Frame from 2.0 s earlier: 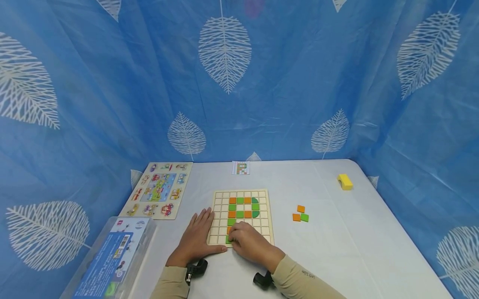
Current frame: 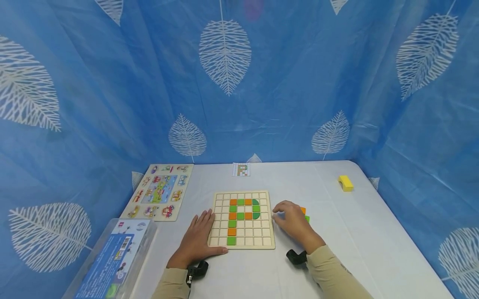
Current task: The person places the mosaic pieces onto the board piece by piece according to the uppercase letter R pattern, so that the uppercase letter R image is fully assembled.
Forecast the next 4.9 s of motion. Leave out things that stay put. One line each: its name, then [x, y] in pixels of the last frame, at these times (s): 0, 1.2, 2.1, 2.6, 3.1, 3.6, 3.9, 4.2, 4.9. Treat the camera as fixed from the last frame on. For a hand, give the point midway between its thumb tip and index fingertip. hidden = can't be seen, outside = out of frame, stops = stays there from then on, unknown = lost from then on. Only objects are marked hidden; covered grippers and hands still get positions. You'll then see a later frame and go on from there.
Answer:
orange square tile: [303, 210] [303, 210] [301, 210] [301, 210] [300, 209] [296, 209] [286, 212] [276, 214] [256, 221]
right hand: [275, 216] [304, 211] [304, 212] [304, 214] [303, 213] [299, 212] [288, 214] [278, 217] [258, 224]

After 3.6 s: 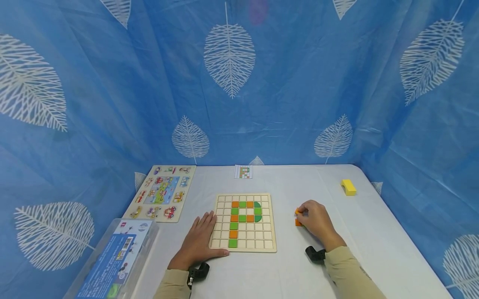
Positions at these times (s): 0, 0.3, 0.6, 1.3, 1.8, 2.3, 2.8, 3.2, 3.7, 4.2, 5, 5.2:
orange square tile: [299, 212] [288, 215] [278, 217] [257, 224] [247, 228] [243, 227] stops
right hand: [301, 215] [290, 218] [280, 220] [259, 227] [247, 231] [243, 232] [242, 231] [242, 230] [246, 228] [258, 225] [284, 219] [292, 219]

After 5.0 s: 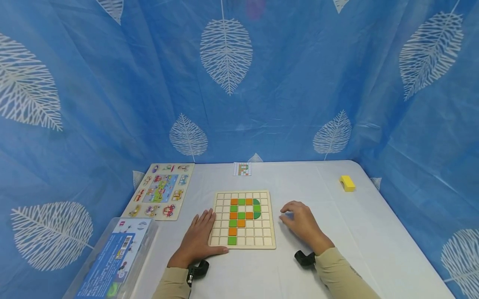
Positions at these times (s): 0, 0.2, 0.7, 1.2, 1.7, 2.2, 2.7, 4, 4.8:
green square tile: [307, 220] [307, 220] [307, 220] [308, 220] [308, 220] [295, 220] [268, 225] [249, 230] [249, 232]
right hand: [283, 216] [291, 216] [305, 220] [308, 224] [309, 223] [296, 223] [268, 228] [250, 235] [261, 226]

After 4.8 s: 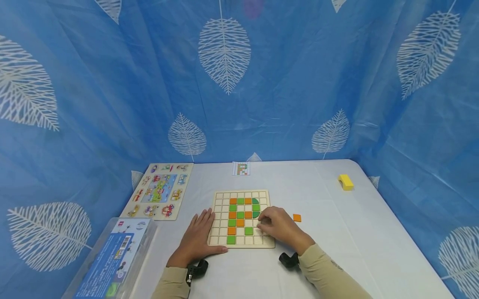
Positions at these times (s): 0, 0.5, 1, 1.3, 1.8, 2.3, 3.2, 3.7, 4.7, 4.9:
orange square tile: [297, 218] hidden hidden hidden [297, 217] [298, 217] [283, 218] [263, 231] [257, 240] [257, 240]
right hand: [260, 225] [282, 214] [294, 213] [295, 214] [295, 217] [296, 219] [281, 222] [261, 234] [256, 244] [256, 244]

